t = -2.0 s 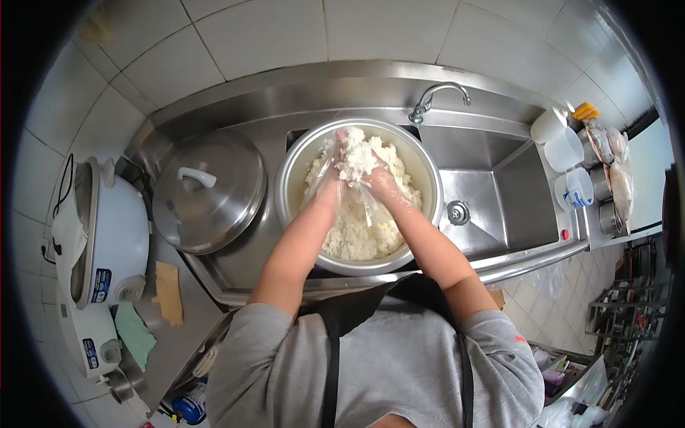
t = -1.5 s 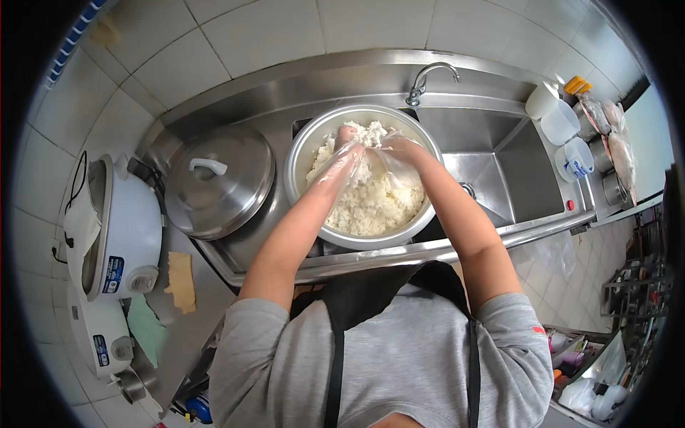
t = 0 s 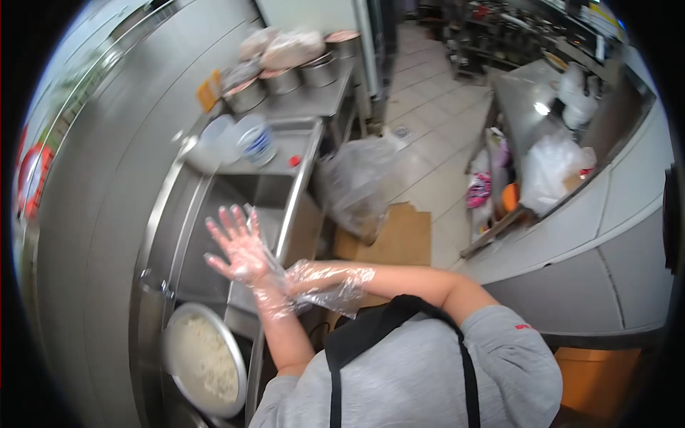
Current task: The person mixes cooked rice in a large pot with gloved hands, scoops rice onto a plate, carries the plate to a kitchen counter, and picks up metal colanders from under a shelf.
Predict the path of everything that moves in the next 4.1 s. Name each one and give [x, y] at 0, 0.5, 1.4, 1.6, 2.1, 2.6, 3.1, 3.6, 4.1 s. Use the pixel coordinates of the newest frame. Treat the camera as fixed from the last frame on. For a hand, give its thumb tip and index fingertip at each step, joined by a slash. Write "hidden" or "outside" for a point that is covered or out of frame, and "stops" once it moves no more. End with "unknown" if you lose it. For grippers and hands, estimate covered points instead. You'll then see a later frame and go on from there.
left hand: [206, 260]/[210, 220] [281, 102]/[290, 84] [395, 100]/[394, 103] [400, 82]/[398, 85] [443, 53]/[441, 56] [448, 44]/[448, 46] [482, 47]/[482, 50] [526, 44]/[526, 47] [536, 43]/[535, 45]
right hand: [293, 291]/[297, 293] [427, 156]/[427, 162] [486, 48]/[485, 50] [486, 38]/[486, 40] [505, 38]/[504, 40] [511, 28]/[510, 30] [524, 28]/[523, 29] [554, 31]/[553, 32] [567, 35]/[566, 36]

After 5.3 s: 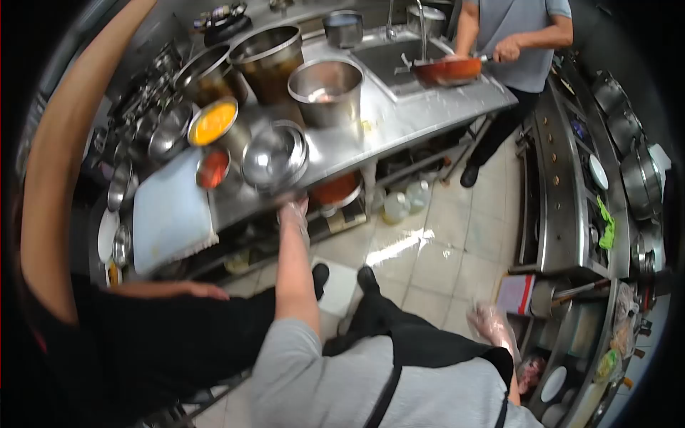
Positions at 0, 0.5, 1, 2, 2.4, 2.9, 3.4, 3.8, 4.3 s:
white round plate: hidden hidden hidden hidden hidden hidden [314, 230] [342, 352] outside
left hand: [291, 189]/[294, 187] [303, 198]/[306, 197] [216, 300]/[222, 296] [305, 207]/[303, 207] [305, 198]/[304, 199] [297, 187]/[298, 188] [325, 260]/[323, 255] [362, 384]/[350, 374] outside

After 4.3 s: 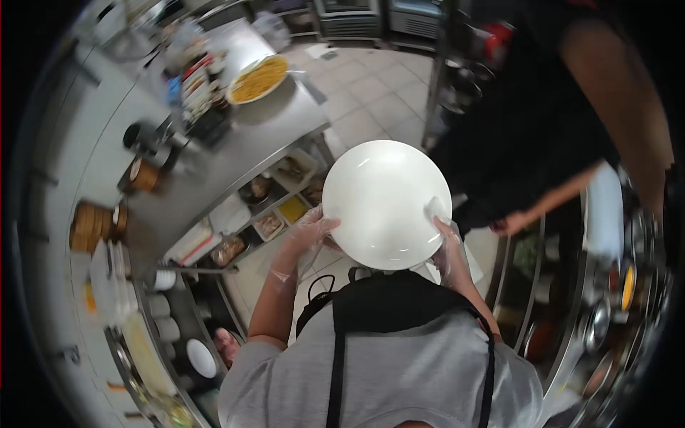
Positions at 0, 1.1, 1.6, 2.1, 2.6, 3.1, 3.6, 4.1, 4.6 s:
white round plate: [386, 204] [383, 48] [352, 23] [348, 3] outside outside outside [222, 6] [208, 12]
left hand: [339, 217]/[344, 208] [306, 39]/[304, 44] [307, 8]/[299, 15] outside outside outside outside [215, 9]/[218, 11] [199, 16]/[202, 17]
right hand: [438, 218]/[428, 219] [407, 64]/[410, 61] [379, 23]/[377, 28] [364, 10]/[366, 6] outside outside outside outside [209, 13]/[206, 15]

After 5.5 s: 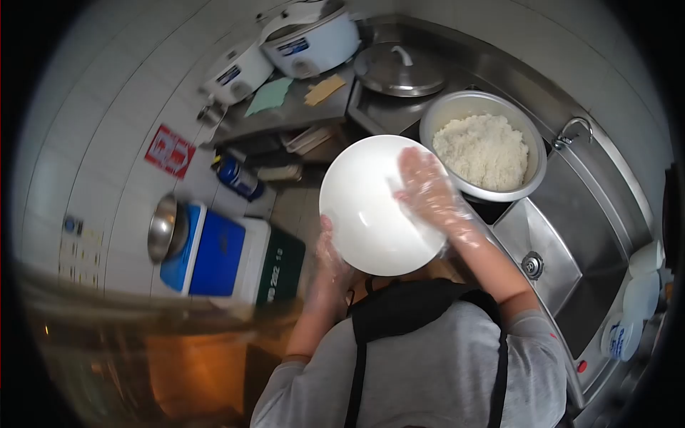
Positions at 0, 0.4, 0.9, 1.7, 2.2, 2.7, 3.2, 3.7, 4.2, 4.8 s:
white round plate: [385, 204] [398, 121] [402, 94] [420, 80] [421, 79] [438, 96] [428, 96] [428, 98] [418, 101] [414, 91]
scooped portion of cooked rice: hidden hidden hidden hidden [492, 167] [472, 99] [431, 94] [429, 92] [421, 102] [417, 92]
left hand: [328, 215]/[343, 204] [348, 117]/[364, 115] [363, 81]/[376, 87] [388, 64]/[400, 72] [392, 62]/[402, 69] [407, 74]/[419, 84] [396, 76]/[413, 84] [394, 77]/[408, 85] [384, 81]/[400, 86] [379, 74]/[392, 78]
right hand: [401, 193]/[404, 161] [397, 173]/[392, 166] [501, 148]/[502, 150] [487, 151]/[484, 154] [502, 151]/[494, 156] [486, 91]/[480, 92] [424, 95]/[429, 83] [416, 81]/[417, 83] [473, 110]/[488, 106] [477, 140]/[486, 130]

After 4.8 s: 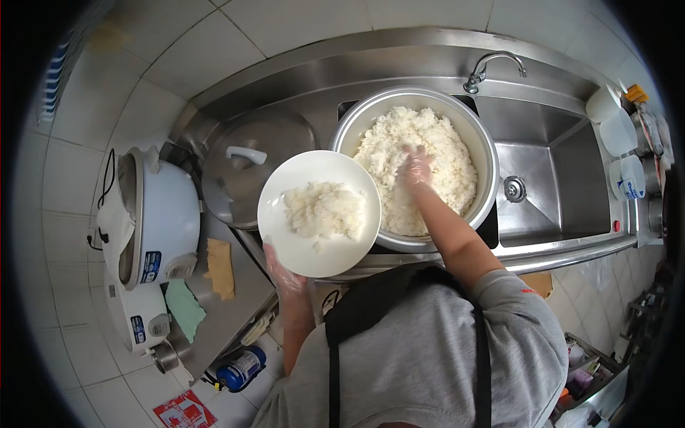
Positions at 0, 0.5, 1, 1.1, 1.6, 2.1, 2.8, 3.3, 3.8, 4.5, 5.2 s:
white round plate: [319, 213] [336, 217] [349, 212] [347, 210] [335, 218] [332, 213] [340, 216] [341, 214] stops
scooped portion of cooked rice: [323, 211] [342, 215] [341, 218] [335, 219] [335, 218] [331, 212] [339, 217] [328, 219] [333, 216] [342, 208] [342, 210]
left hand: [268, 241]/[281, 221] [282, 237]/[300, 217] [292, 229]/[314, 211] [291, 229]/[311, 211] [287, 238]/[302, 220] [284, 242]/[298, 221] [289, 236]/[305, 220] [292, 231]/[309, 216] stops
right hand: [405, 168]/[403, 148] [431, 158]/[429, 149] [341, 202]/[337, 191] [336, 205]/[333, 197] [430, 145]/[434, 135] [424, 185]/[418, 184] [428, 146]/[421, 147] [342, 216]/[336, 209] [339, 205]/[327, 188] [398, 215]/[401, 180] [412, 179]/[420, 164]

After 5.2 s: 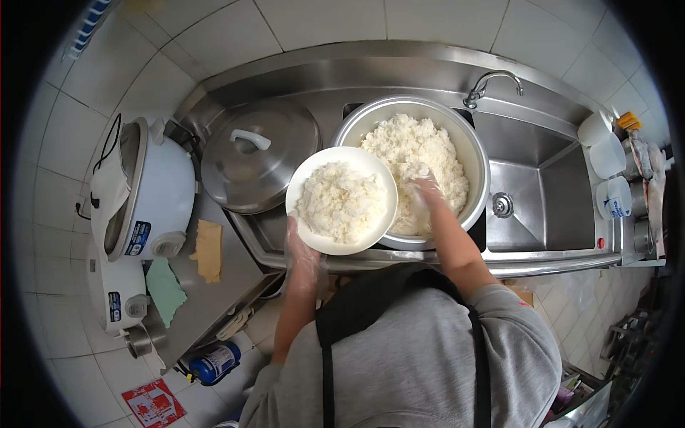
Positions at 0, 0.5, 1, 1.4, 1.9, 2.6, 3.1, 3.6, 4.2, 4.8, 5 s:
right hand: [408, 182]/[416, 169] [407, 162]/[395, 154] [341, 202]/[339, 197] [344, 170]/[349, 169] [407, 141]/[418, 131] [408, 172]/[409, 161] [425, 161]/[433, 158] [341, 184]/[334, 162] [347, 181]/[350, 178] [305, 191]/[308, 188] [318, 169]/[322, 165]

